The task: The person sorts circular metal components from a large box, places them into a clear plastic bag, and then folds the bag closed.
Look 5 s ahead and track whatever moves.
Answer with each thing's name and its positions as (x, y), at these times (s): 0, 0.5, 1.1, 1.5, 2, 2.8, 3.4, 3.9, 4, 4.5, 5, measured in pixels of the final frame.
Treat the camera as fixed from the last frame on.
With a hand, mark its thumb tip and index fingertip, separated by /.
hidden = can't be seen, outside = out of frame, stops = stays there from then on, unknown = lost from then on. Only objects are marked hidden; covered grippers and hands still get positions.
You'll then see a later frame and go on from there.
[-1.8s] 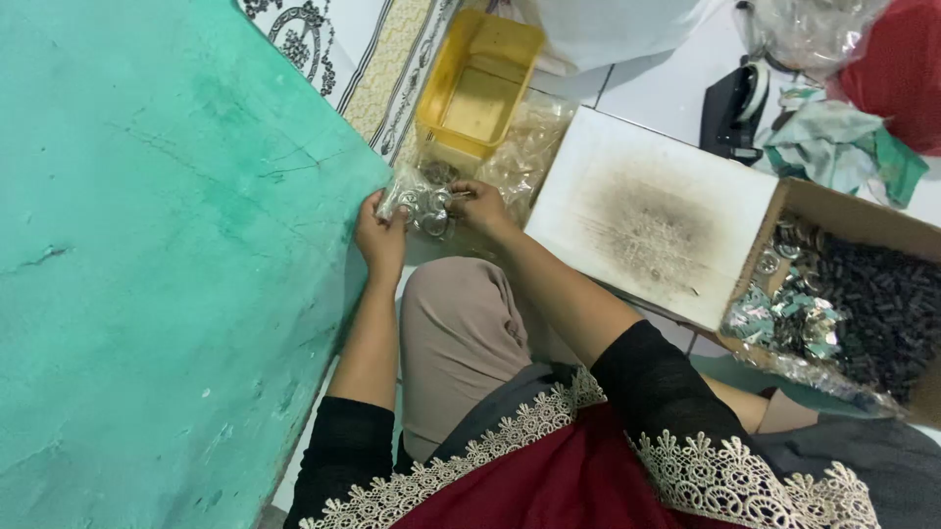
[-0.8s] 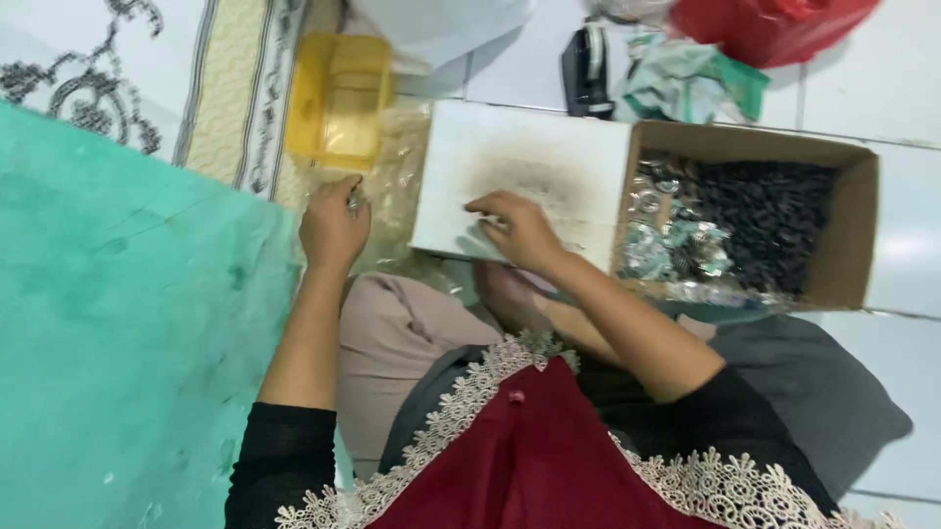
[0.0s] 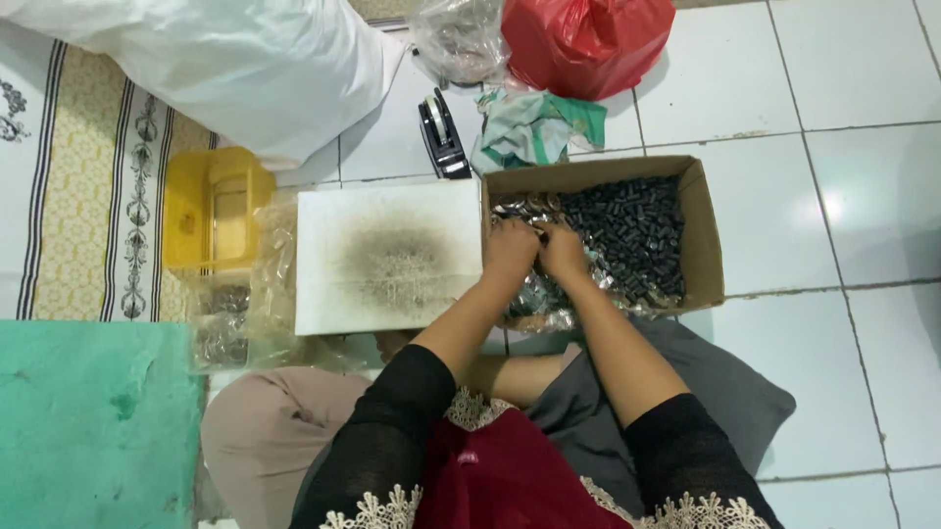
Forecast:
bunch of round metal discs: hidden hidden hidden hidden (540, 222) (527, 212) (530, 204) (464, 247) (441, 256) (391, 254) (393, 251)
left hand: (523, 235)/(523, 232) (519, 235)/(513, 229) (520, 226)/(516, 220) (531, 238)/(522, 227) (525, 228)/(522, 227) (525, 204)/(516, 193) (527, 209)/(514, 195) (461, 256)/(446, 242) (437, 264)/(422, 251) (386, 262)/(368, 249) (380, 247)/(367, 232)
right hand: (538, 242)/(537, 226) (533, 234)/(529, 224) (533, 226)/(534, 214) (539, 222)/(542, 211) (540, 230)/(541, 216) (532, 217)/(540, 198) (539, 210)/(553, 186) (470, 258)/(476, 223) (449, 263)/(453, 231) (406, 251)/(397, 232) (411, 257)/(399, 235)

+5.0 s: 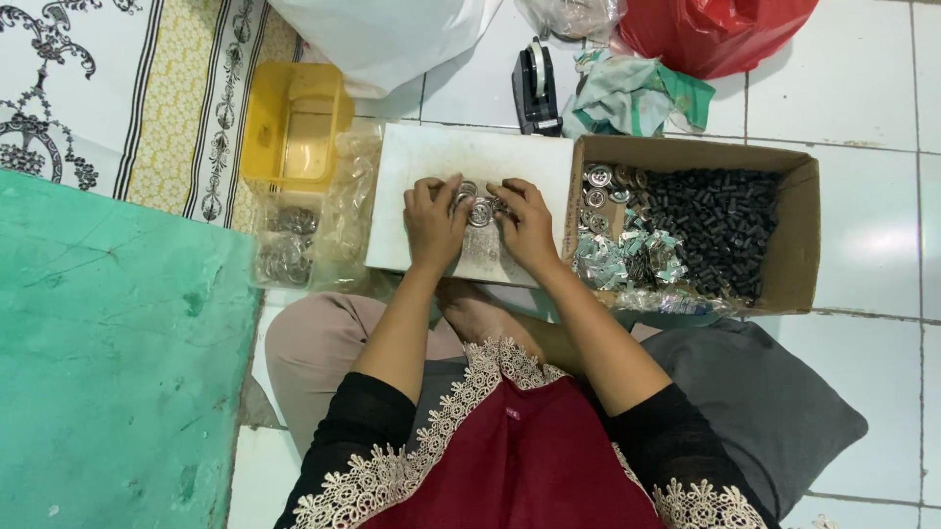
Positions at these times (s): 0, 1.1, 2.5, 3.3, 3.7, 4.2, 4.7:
left hand: (471, 199)/(459, 180) (607, 220)/(599, 205) (586, 202)/(590, 194) (615, 193)/(614, 183) (617, 193)/(609, 181) (613, 186)/(614, 167) (617, 186)/(606, 187)
right hand: (497, 214)/(492, 189) (601, 218)/(605, 204) (602, 213)/(600, 204) (620, 189)/(626, 173) (621, 186)/(629, 173) (618, 186)/(624, 176) (624, 188)/(633, 175)

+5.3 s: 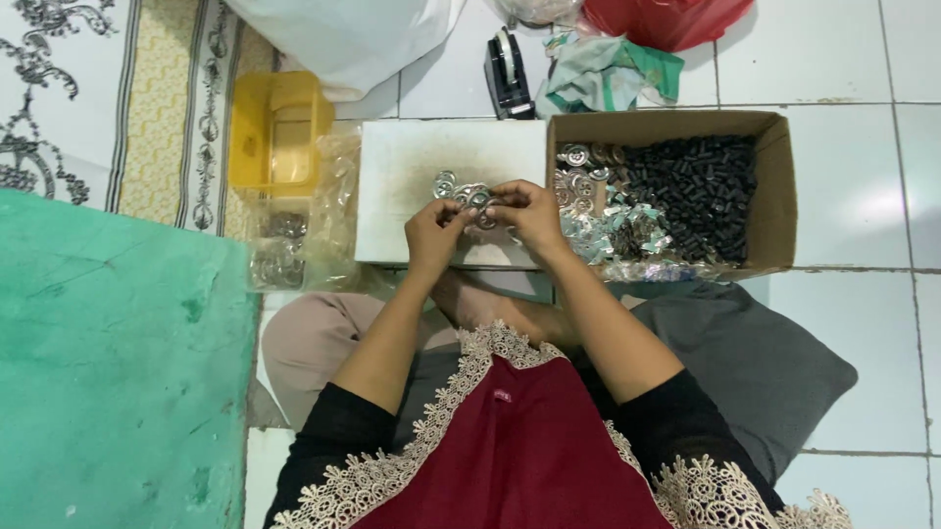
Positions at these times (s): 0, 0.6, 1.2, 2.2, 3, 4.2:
bunch of round metal discs: (479, 204) (456, 194) (450, 196) (450, 196) (450, 196) hidden
bunch of round metal discs: hidden hidden hidden hidden (601, 170) (453, 189)
left hand: (472, 213)/(463, 209) (433, 198)/(423, 183) (504, 183)/(510, 172) (580, 189)/(579, 182) (603, 158)/(598, 155) (421, 198)/(422, 174)
right hand: (485, 213)/(492, 188) (472, 192)/(463, 162) (616, 165)/(611, 147) (585, 191)/(588, 181) (610, 164)/(618, 148) (473, 183)/(472, 165)

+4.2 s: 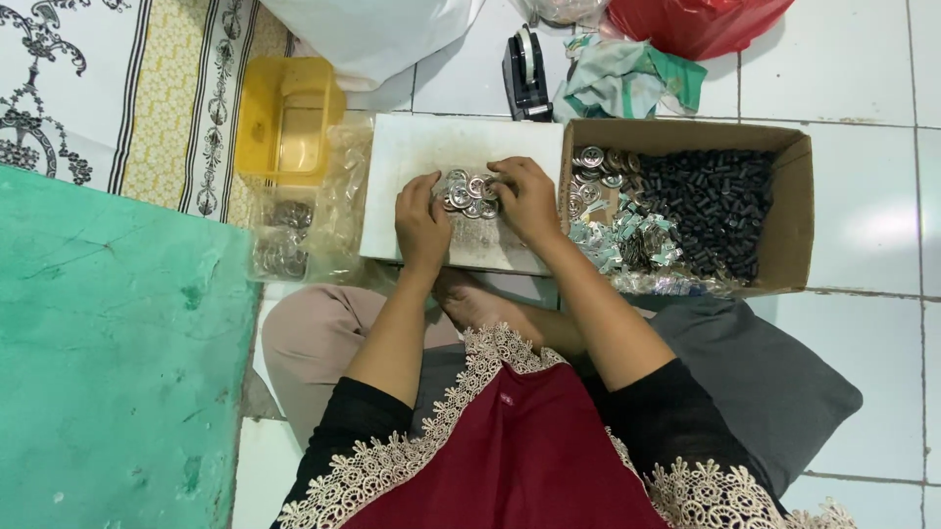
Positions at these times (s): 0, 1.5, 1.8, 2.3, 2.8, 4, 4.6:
bunch of round metal discs: hidden hidden hidden (615, 174) (610, 166) (601, 166) (499, 194)
left hand: (436, 200)/(439, 176) (583, 199)/(583, 190) (587, 192)/(591, 195) (608, 183)/(602, 174) (621, 171)/(607, 154) (597, 170)/(598, 154) (488, 196)/(480, 176)
right hand: (490, 187)/(490, 169) (591, 194)/(595, 181) (589, 194)/(593, 191) (623, 174)/(627, 164) (624, 163)/(627, 158) (612, 165)/(617, 157) (513, 193)/(522, 179)

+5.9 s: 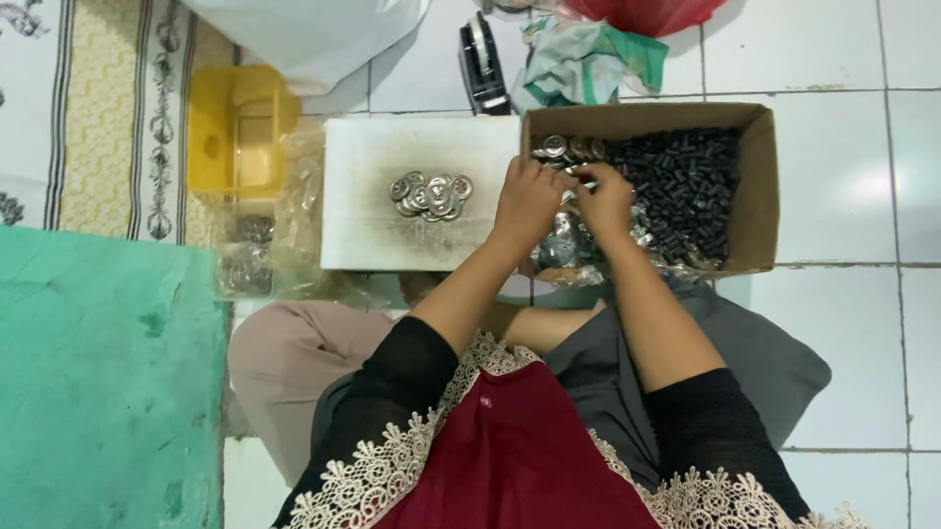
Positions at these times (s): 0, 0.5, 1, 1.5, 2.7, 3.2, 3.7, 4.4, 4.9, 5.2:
bunch of round metal discs: hidden hidden hidden hidden (571, 164) (494, 209) (426, 220) (412, 194) (409, 197) (387, 200)
left hand: (552, 190)/(558, 187) (546, 201)/(544, 174) (547, 196)/(540, 180) (544, 188)/(541, 180) (557, 160)/(559, 146) (486, 213)/(483, 188) (416, 223)/(401, 198) (388, 200)/(385, 182) (376, 205)/(369, 186) (296, 207)/(283, 190)
right hand: (578, 184)/(576, 170) (558, 205)/(548, 186) (556, 190)/(547, 177) (548, 189)/(547, 179) (571, 171)/(580, 149) (507, 212)/(508, 188) (441, 223)/(447, 205) (438, 193)/(440, 177) (440, 194)/(442, 181) (389, 201)/(386, 188)

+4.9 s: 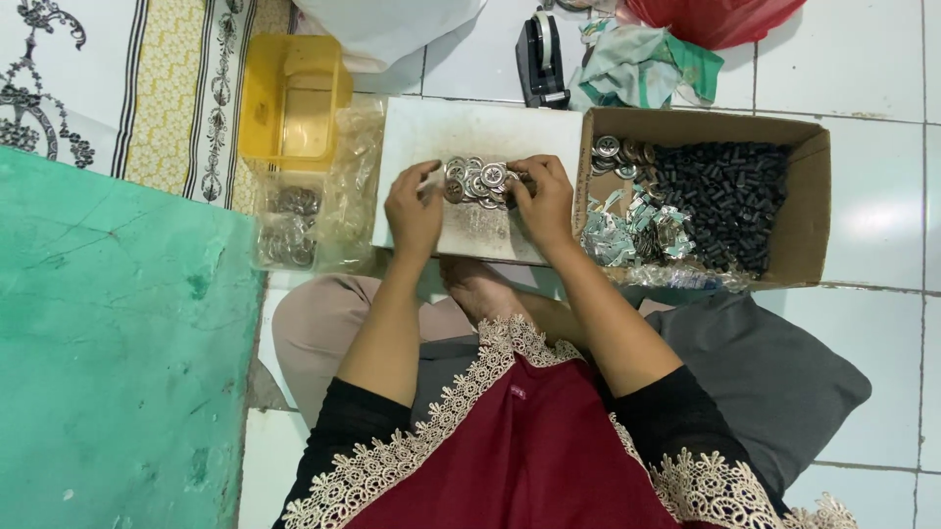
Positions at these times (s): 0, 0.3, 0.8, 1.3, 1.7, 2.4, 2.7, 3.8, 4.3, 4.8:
empty clear plastic bag: hidden hidden (334, 176) (331, 198) (313, 204) (414, 205) (443, 220) (422, 224) (384, 289) (406, 228)
left hand: (441, 185)/(437, 165) (367, 179)/(356, 160) (325, 234)/(307, 208) (337, 227)/(335, 217) (295, 214)/(279, 185) (381, 222)/(374, 203) (401, 243)/(398, 231) (348, 223)/(342, 229) (345, 234)/(347, 231) (314, 215)/(281, 208)
right hand: (506, 181)/(511, 168) (457, 182)/(457, 168) (337, 229)/(324, 199) (348, 224)/(337, 210) (346, 205)/(345, 205) (536, 162)/(493, 172) (503, 185)/(499, 179) (476, 208)/(499, 179) (412, 293)/(411, 282) (496, 240)/(496, 219)

